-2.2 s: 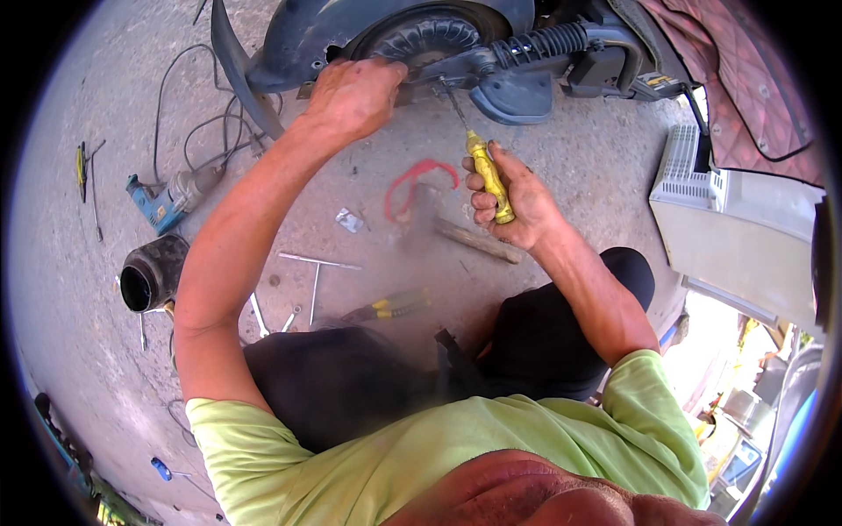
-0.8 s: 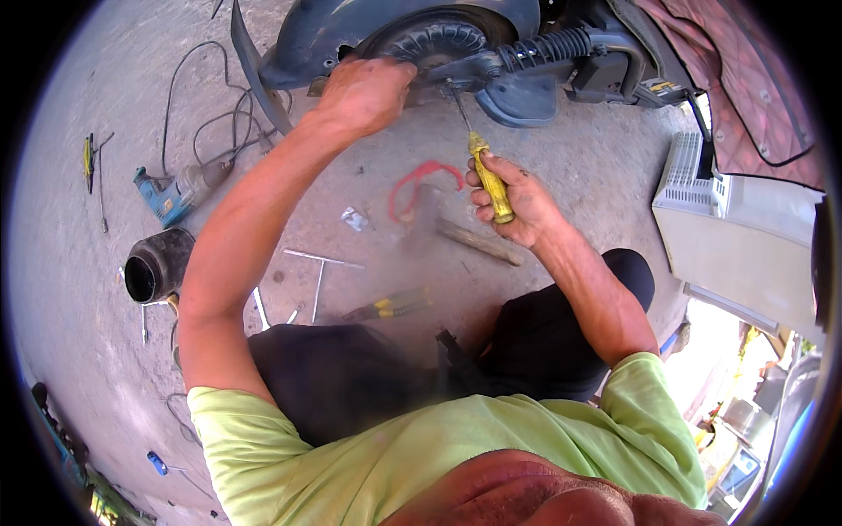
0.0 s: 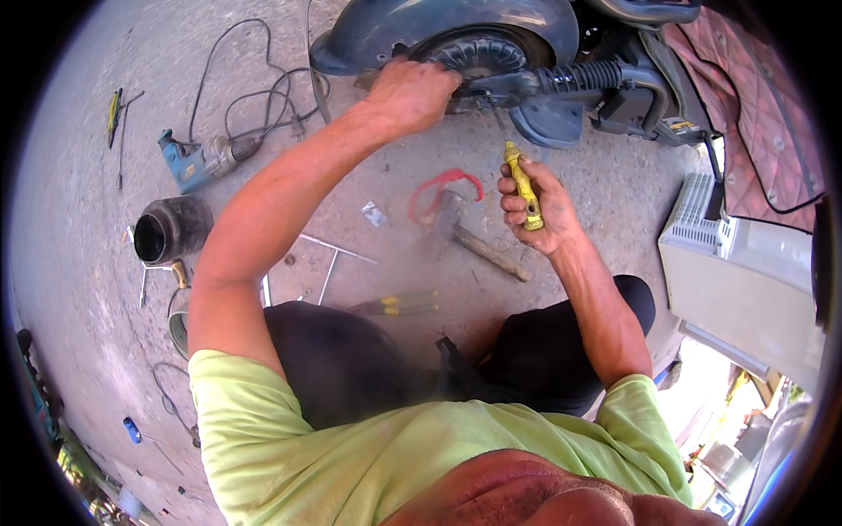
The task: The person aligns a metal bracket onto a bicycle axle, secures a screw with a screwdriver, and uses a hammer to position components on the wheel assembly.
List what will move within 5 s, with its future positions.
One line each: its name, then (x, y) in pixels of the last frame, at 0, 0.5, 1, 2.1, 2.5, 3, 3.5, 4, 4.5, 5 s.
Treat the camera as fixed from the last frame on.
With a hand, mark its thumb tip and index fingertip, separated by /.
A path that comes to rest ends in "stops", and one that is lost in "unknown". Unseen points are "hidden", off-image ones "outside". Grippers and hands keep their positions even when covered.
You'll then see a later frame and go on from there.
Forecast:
yellow-handled screwdriver: (517, 171) (517, 172) (514, 172) (521, 171) (511, 171) (506, 172) (451, 301) stops
metal bracket with black rods and end plate: (460, 96) (460, 97) (459, 96) (461, 94) (460, 96) (461, 94) (412, 82) (375, 73) stops
blue-grey wheel fender: (434, 17) (434, 17) (434, 17) (434, 17) (434, 17) (434, 17) (434, 17) (456, 18) (451, 15) (443, 18)
left hand: (435, 91)/(445, 89) (437, 92)/(445, 89) (444, 93)/(440, 87) (444, 94)/(440, 88) (443, 95)/(440, 88) (442, 96)/(450, 83) (362, 83)/(354, 95) (328, 51)/(345, 67) (318, 46)/(329, 57) (315, 48)/(332, 54)
right hand: (522, 158)/(500, 169) (525, 158)/(497, 169) (523, 159)/(500, 169) (527, 157)/(504, 167) (518, 161)/(496, 169) (513, 163)/(485, 172) (428, 160)/(432, 138) (375, 83)/(386, 68) (379, 79)/(393, 67) (379, 79)/(395, 63)

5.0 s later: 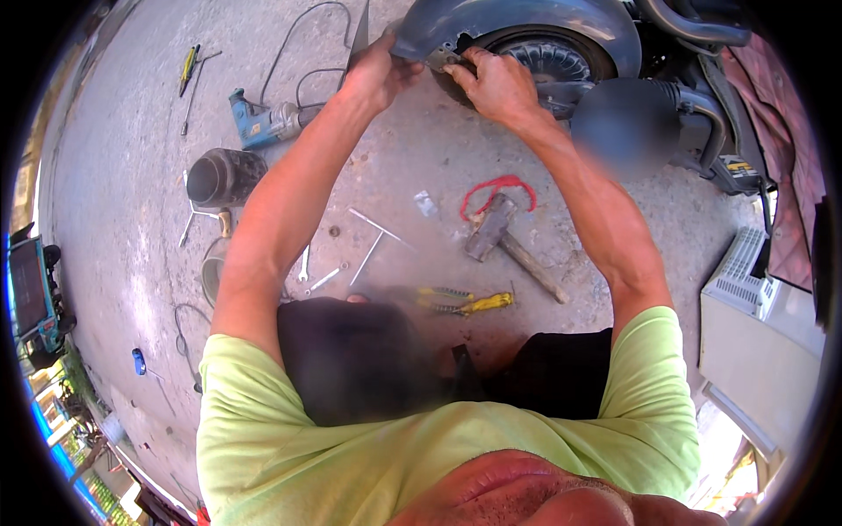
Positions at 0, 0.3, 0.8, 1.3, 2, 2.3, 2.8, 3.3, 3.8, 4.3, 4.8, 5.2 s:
metal bracket with black rods and end plate: (446, 62) (438, 60) (455, 36) (457, 36) (453, 42) (453, 43) (459, 43) (470, 45) (464, 47) (450, 80) (470, 57) (481, 48)
left hand: (390, 35)/(406, 44) (382, 37)/(398, 47) (382, 34)/(398, 44) (399, 34)/(423, 47) (397, 31)/(430, 48) (392, 32)/(429, 48) (398, 33)/(428, 43) (409, 33)/(438, 43) (404, 35)/(435, 49) (399, 33)/(429, 41) (396, 35)/(425, 43) (396, 32)/(423, 36)
right hand: (446, 70)/(464, 59) (439, 71)/(458, 60) (455, 44)/(471, 44) (459, 47)/(470, 45) (457, 56)/(458, 46) (459, 58)/(460, 48) (465, 55)/(467, 51) (474, 58)/(478, 59) (457, 52)/(479, 65) (441, 91)/(465, 84) (455, 63)/(477, 64) (460, 49)/(475, 63)

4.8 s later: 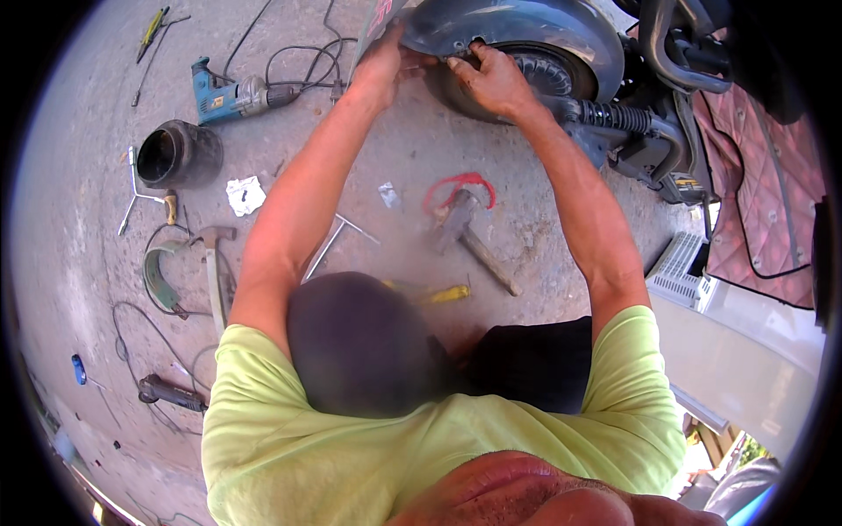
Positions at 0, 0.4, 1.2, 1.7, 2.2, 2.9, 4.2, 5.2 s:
metal bracket with black rods and end plate: (464, 57) (480, 51) (480, 53) (477, 52) (436, 69) (455, 51) (483, 39) (492, 74)
blue-grey wheel fender: (513, 24) (514, 22) (515, 26) (516, 25) (511, 27) (514, 28) (539, 28) (442, 30)
left hand: (396, 22)/(419, 34) (396, 19)/(418, 28) (395, 16)/(417, 15) (433, 33)/(444, 34) (422, 28)/(430, 33) (412, 25)/(425, 33) (434, 36)/(452, 40) (430, 35)/(439, 37)
right hand: (450, 60)/(468, 65) (461, 48)/(469, 63) (465, 49)/(466, 61) (468, 47)/(459, 52) (444, 73)/(440, 64) (450, 60)/(456, 61) (481, 39)/(474, 60) (523, 85)/(526, 71)

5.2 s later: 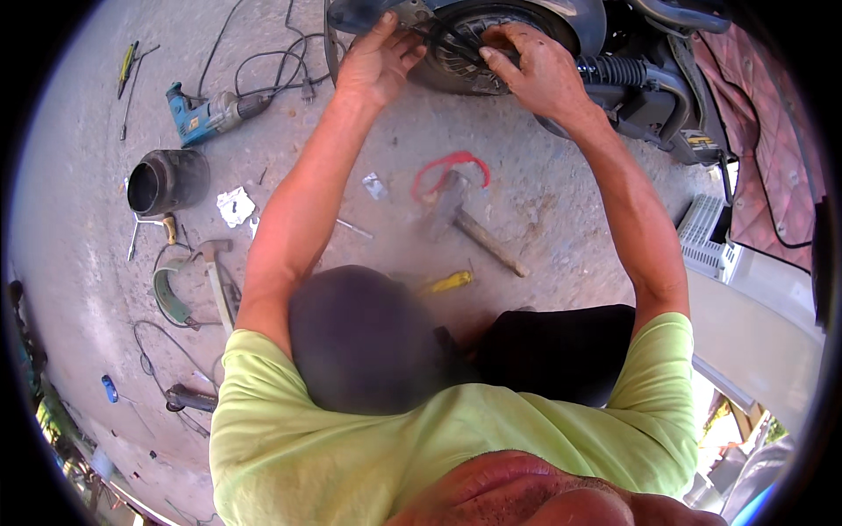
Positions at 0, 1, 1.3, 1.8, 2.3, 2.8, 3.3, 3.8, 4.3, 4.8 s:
metal bracket with black rods and end plate: (454, 43) (436, 39) (433, 40) (439, 43) (445, 42) stops
blue-grey wheel fender: (395, 8) outside outside outside outside outside outside stops
left hand: (380, 16)/(394, 16) (371, 11)/(402, 14) (368, 11)/(402, 16) (368, 13)/(411, 21) (375, 13)/(442, 25) (382, 12)/(445, 24) (442, 26)/(453, 26) (416, 30)/(433, 26) (370, 18)/(398, 15) (379, 10)/(403, 9)
right hand: (489, 49)/(492, 34) (576, 26)/(592, 37) (568, 27)/(587, 38) (568, 32)/(587, 43) (564, 31)/(579, 35) stops

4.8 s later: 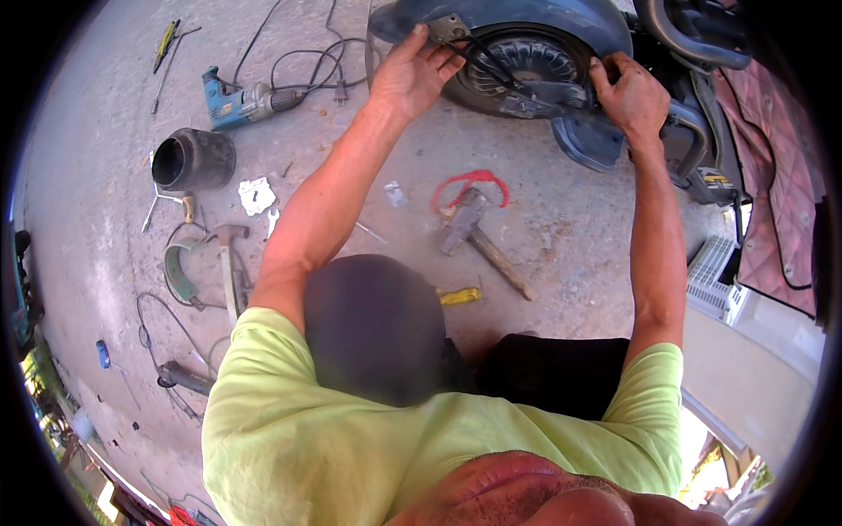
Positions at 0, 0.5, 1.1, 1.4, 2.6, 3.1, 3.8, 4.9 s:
metal bracket with black rods and end plate: (482, 58) (483, 57) (459, 38) (456, 36) (457, 36) (473, 52) (452, 36) (449, 38)
blue-grey wheel fender: (508, 11) (510, 9) (513, 9) (512, 8) (519, 13) (519, 10) (473, 10) outside
left hand: (418, 24)/(440, 25) (419, 21)/(440, 24) (408, 18)/(443, 19) (423, 22)/(443, 22) (415, 22)/(442, 24) (437, 54)/(419, 28) (426, 12)/outside outside
right hand: (594, 61)/(608, 68) (567, 60)/(574, 56) (465, 23)/(469, 39) (461, 24)/(473, 41) (464, 31)/(474, 39) (497, 25)/(483, 27) (467, 24)/(461, 38) (456, 33)/(469, 46)

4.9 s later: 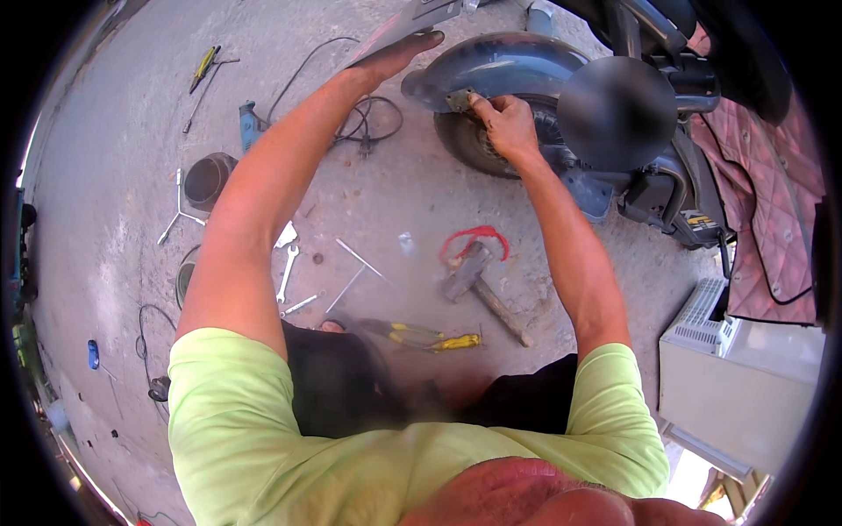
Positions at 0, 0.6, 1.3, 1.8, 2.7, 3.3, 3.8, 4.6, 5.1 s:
metal bracket with black rods and end plate: (464, 103) (468, 101) (484, 114) (475, 106) (475, 102) (462, 97) stops
blue-grey wheel fender: (497, 63) (521, 66) (525, 75) (526, 75) (525, 70) (523, 71) (524, 70) stops
left hand: (448, 42)/(433, 26) (457, 91)/(445, 47) (458, 88)/(446, 47) (451, 89)/(438, 46) (453, 87)/(440, 42) (461, 83)/(442, 42) (460, 87)/(443, 44) (442, 83)/(429, 46) (453, 92)/(437, 49)
right hand: (471, 98)/(480, 110) (476, 98)/(474, 108) (520, 118)/(512, 110) (478, 117)/(477, 102) (487, 78)/(469, 92) (465, 90)/(470, 97) (468, 92)/(476, 104) (469, 88)/(470, 102) (467, 87)/(469, 101)

